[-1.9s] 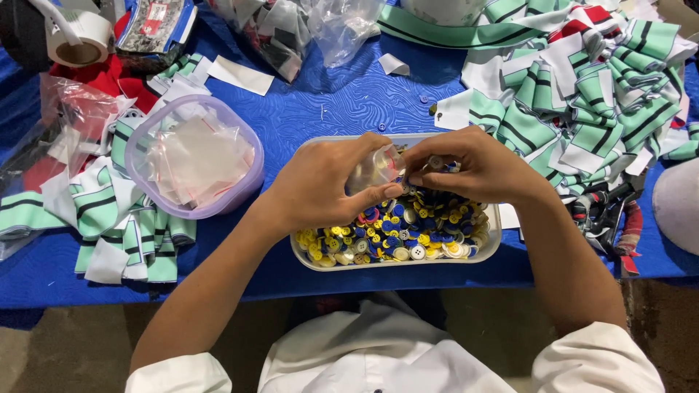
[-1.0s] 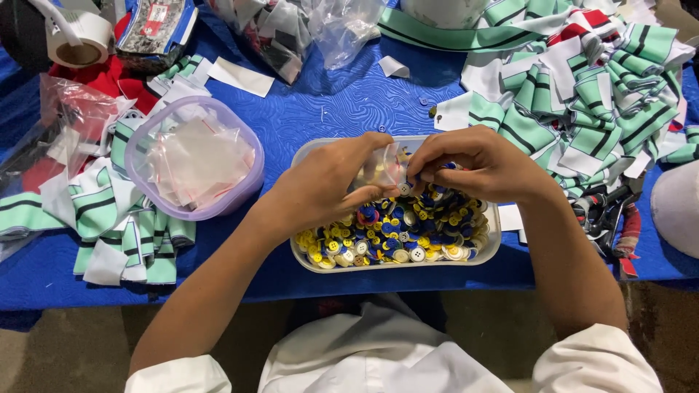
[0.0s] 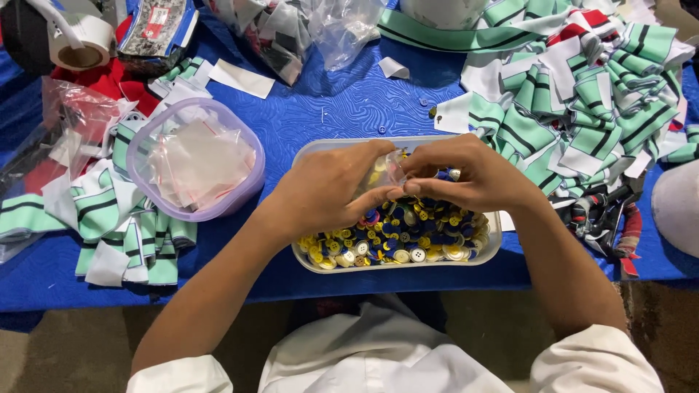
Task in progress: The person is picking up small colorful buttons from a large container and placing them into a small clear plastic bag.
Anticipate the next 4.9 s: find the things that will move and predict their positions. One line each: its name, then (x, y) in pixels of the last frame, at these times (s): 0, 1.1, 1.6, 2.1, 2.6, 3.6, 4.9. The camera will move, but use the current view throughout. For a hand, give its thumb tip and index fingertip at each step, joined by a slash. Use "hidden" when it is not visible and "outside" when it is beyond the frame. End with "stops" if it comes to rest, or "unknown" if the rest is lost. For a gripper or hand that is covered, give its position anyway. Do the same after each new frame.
right hand: (408, 182)/(393, 176) (393, 205)/(389, 182) (407, 178)/(396, 173) (418, 164)/(400, 161) (410, 174)/(394, 166) (419, 169)/(404, 169) (406, 179)/(393, 176)

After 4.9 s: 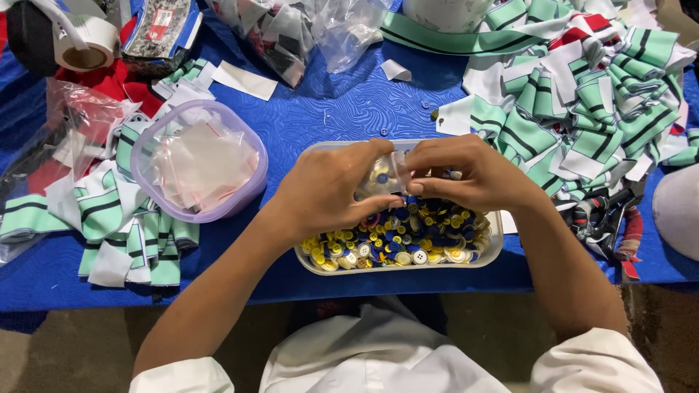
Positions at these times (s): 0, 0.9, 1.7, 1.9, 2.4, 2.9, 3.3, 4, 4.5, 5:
small clear plastic zip bag: (383, 177) (390, 158) (385, 180) (385, 180) (383, 174) (382, 179) (378, 173) stops
left hand: (397, 198)/(393, 146) (388, 166)/(388, 132) (401, 210)/(405, 144) (396, 203)/(401, 148) (395, 200)/(392, 149) (399, 207)/(388, 158) (395, 195)/(392, 153) (400, 196)/(388, 153) (398, 195)/(384, 158) (397, 190)/(392, 153)
right hand: (408, 182)/(395, 179) (429, 157)/(419, 159) (418, 194)/(402, 187) (418, 192)/(404, 188) (433, 154)/(418, 148) (400, 216)/(390, 195) (416, 162)/(396, 163) (424, 174)/(400, 167) (418, 163)/(404, 164) (419, 166)/(408, 157)

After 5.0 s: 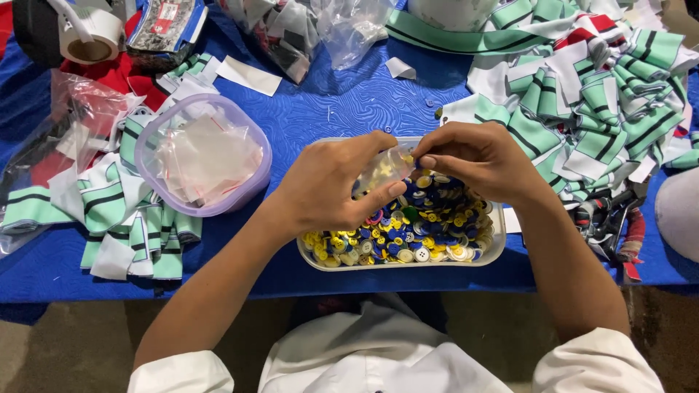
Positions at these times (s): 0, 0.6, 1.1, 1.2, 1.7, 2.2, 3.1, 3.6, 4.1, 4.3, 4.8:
small clear plastic zip bag: (386, 169) (388, 182) (387, 183) (388, 184) (389, 179) (380, 169) (380, 161) (379, 162) (380, 164) (382, 165) (387, 177)
left hand: (402, 186)/(397, 150) (402, 202)/(404, 167) (404, 206)/(399, 168) (405, 207)/(398, 168) (405, 201)/(401, 169) (399, 184)/(391, 157) (399, 175)/(391, 145) (399, 175)/(391, 145) (400, 178)/(389, 147) (399, 178)/(388, 147) (399, 193)/(392, 159)
right hand: (424, 163)/(413, 154) (450, 191)/(445, 178) (487, 355)/(459, 358) outside/(365, 375) (502, 366)/(499, 346) (395, 224)/(404, 192) (429, 161)/(402, 161) (425, 168)/(401, 159) (415, 173)/(401, 159) (417, 171)/(407, 162) (414, 170)/(408, 165)

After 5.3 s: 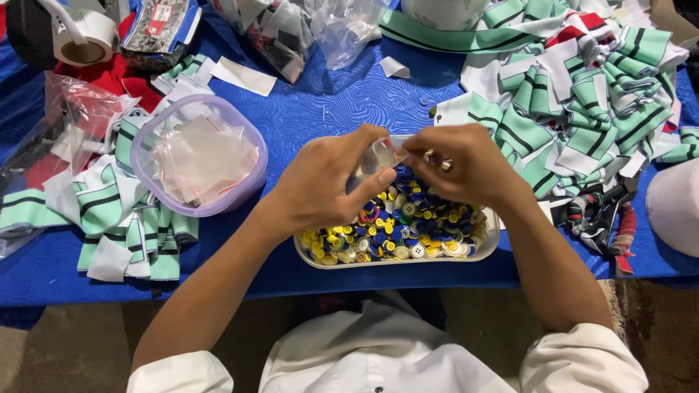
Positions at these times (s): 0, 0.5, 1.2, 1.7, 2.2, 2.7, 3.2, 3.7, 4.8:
small clear plastic zip bag: (377, 160) (381, 166) (383, 168) (383, 170) (380, 166) (375, 162) (383, 177) (375, 157) (371, 153)
left hand: (393, 176)/(394, 144) (396, 194)/(397, 146) (398, 187)/(394, 150) (398, 194)/(395, 151) (396, 191)/(391, 150) (393, 179)/(386, 146) (395, 198)/(395, 160) (394, 173)/(389, 138) (391, 172)/(388, 148)
right hand: (407, 161)/(400, 156) (394, 196)/(395, 180) (416, 153)/(395, 156) (412, 178)/(398, 181) (414, 172)/(402, 172) (414, 176)/(405, 173) (415, 174)/(408, 162) (418, 149)/(407, 146) (415, 158)/(395, 153)

